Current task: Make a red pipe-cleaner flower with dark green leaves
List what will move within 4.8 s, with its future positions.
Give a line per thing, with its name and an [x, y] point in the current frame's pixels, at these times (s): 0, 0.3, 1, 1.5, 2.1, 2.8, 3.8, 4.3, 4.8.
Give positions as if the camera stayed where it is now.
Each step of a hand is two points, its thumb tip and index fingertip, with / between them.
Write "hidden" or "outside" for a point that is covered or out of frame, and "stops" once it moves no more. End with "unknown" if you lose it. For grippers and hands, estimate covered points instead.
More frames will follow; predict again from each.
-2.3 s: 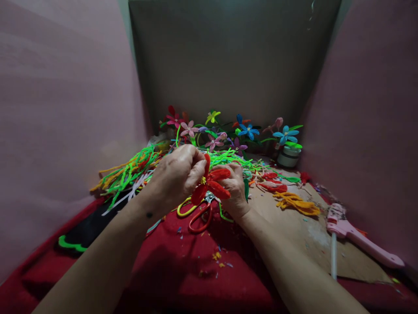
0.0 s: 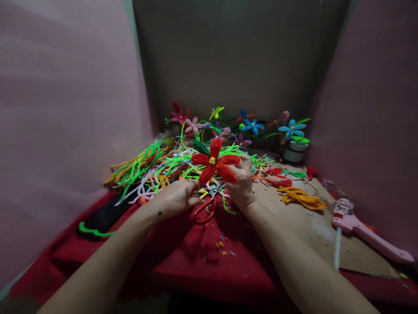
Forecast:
red pipe-cleaner flower with dark green leaves: [214, 162] [217, 158] [221, 156] [216, 162] [213, 166] [211, 166] [211, 167] [217, 162] [214, 165]
scissors with red and yellow handles: [208, 202] [209, 199] [169, 184] [188, 177] [187, 175] [187, 176] [188, 176] [173, 169] [182, 171]
left hand: [202, 197]/[196, 197] [205, 206]/[206, 198] [171, 193]/[171, 184] [178, 188]/[183, 169] [171, 186]/[182, 166] [171, 184]/[182, 166] [176, 191]/[187, 170] [166, 182]/[170, 166] [173, 182]/[181, 162]

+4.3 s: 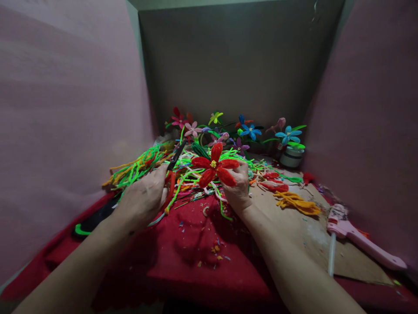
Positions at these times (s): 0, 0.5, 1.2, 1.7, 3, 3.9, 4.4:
red pipe-cleaner flower with dark green leaves: [214, 166] [212, 168] [211, 171] [209, 173] [208, 174] [237, 153] [241, 152]
scissors with red and yellow handles: [170, 172] [180, 175] [182, 175] [183, 178] [186, 176] [194, 198] [196, 204]
left hand: [164, 185]/[168, 169] [171, 185]/[179, 165] [166, 185]/[178, 164] [172, 190]/[180, 169] [174, 189]/[184, 167] [191, 204]/[194, 195] [202, 173]/[205, 176]
right hand: [218, 172]/[213, 171] [218, 172]/[212, 172] [216, 173]/[211, 172] [214, 174]/[212, 173] [214, 174]/[211, 175] [219, 168]/[218, 168] [221, 167]/[222, 167]

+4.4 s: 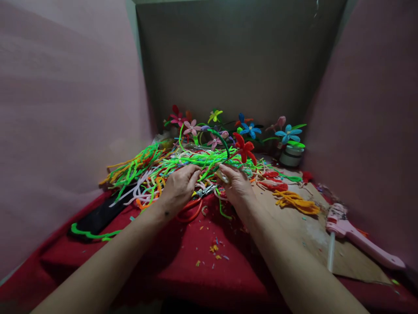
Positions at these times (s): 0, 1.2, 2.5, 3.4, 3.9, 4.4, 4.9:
red pipe-cleaner flower with dark green leaves: [240, 150] [219, 149] [219, 149] [222, 150] [223, 150] [226, 152] [227, 151]
left hand: [201, 172]/[204, 175] [212, 176]/[209, 179] [210, 178]/[209, 176] [211, 178]/[210, 185] [210, 177]/[208, 184] [209, 181]/[210, 184] [210, 182]/[209, 186]
right hand: [220, 165]/[221, 166] [209, 174]/[211, 171] [208, 175]/[206, 170] [208, 174]/[209, 172] [209, 175]/[207, 173] [210, 176]/[204, 172] [209, 175]/[212, 173]

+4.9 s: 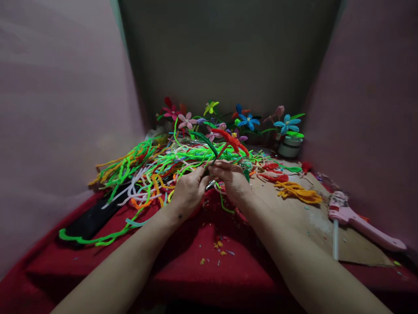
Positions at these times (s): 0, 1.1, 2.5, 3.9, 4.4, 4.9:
red pipe-cleaner flower with dark green leaves: [227, 143] [221, 141] [219, 142] [225, 143] [225, 142] [223, 139]
left hand: [210, 176]/[209, 180] [208, 171]/[210, 171] [211, 170]/[208, 176] stops

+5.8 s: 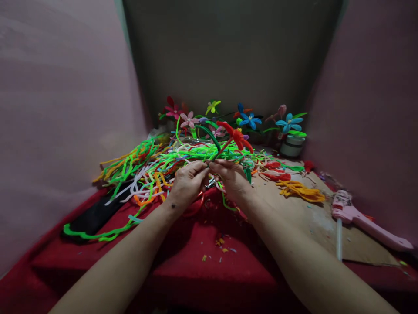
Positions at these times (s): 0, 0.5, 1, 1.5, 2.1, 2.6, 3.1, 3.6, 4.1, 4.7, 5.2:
red pipe-cleaner flower with dark green leaves: [231, 140] [228, 137] [228, 136] [225, 139] [222, 137] [227, 139] [233, 140] [233, 141] [233, 140] [221, 140] [223, 138]
left hand: [211, 169]/[211, 177] [212, 170]/[212, 171] [216, 168]/[216, 178] [210, 172]/[212, 177] [211, 169]/[208, 172] [206, 161]/[208, 168] [226, 180]/[223, 178] [228, 199]/[220, 212] [224, 191]/[220, 195] [210, 173]/[210, 172] [213, 170]/[210, 173]
right hand: [211, 165]/[211, 164] [212, 167]/[206, 165] [213, 165]/[213, 162] [212, 166]/[212, 166] [211, 167]/[208, 162] [216, 163]/[215, 163] [217, 161]/[219, 159] [222, 158]/[222, 157] [226, 159]/[223, 156] [211, 166]/[210, 167] [208, 166]/[208, 165]

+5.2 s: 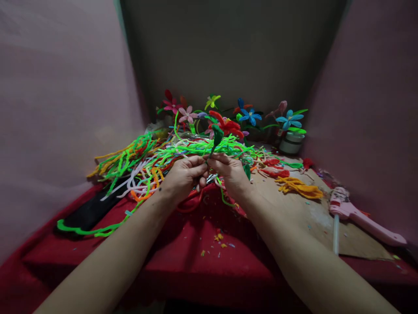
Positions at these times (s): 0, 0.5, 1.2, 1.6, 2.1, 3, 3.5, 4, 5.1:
red pipe-cleaner flower with dark green leaves: [223, 133] [229, 134] [226, 132] [225, 133] [214, 140] [205, 147] [201, 145] [214, 137] [226, 136]
left hand: [212, 165]/[209, 169] [213, 167]/[211, 173] [212, 164]/[208, 170] [210, 158]/[210, 169] [210, 161]/[207, 162] [207, 170]/[199, 174] [205, 170]/[201, 171] [201, 154]/[200, 166] [209, 165]/[205, 168]
right hand: [208, 161]/[207, 160] [212, 161]/[210, 158] [207, 160]/[207, 159] [208, 161]/[211, 159] [203, 168]/[203, 168] [199, 179]/[196, 179] [200, 181]/[197, 181] [204, 169]/[205, 168] [208, 164]/[209, 171]

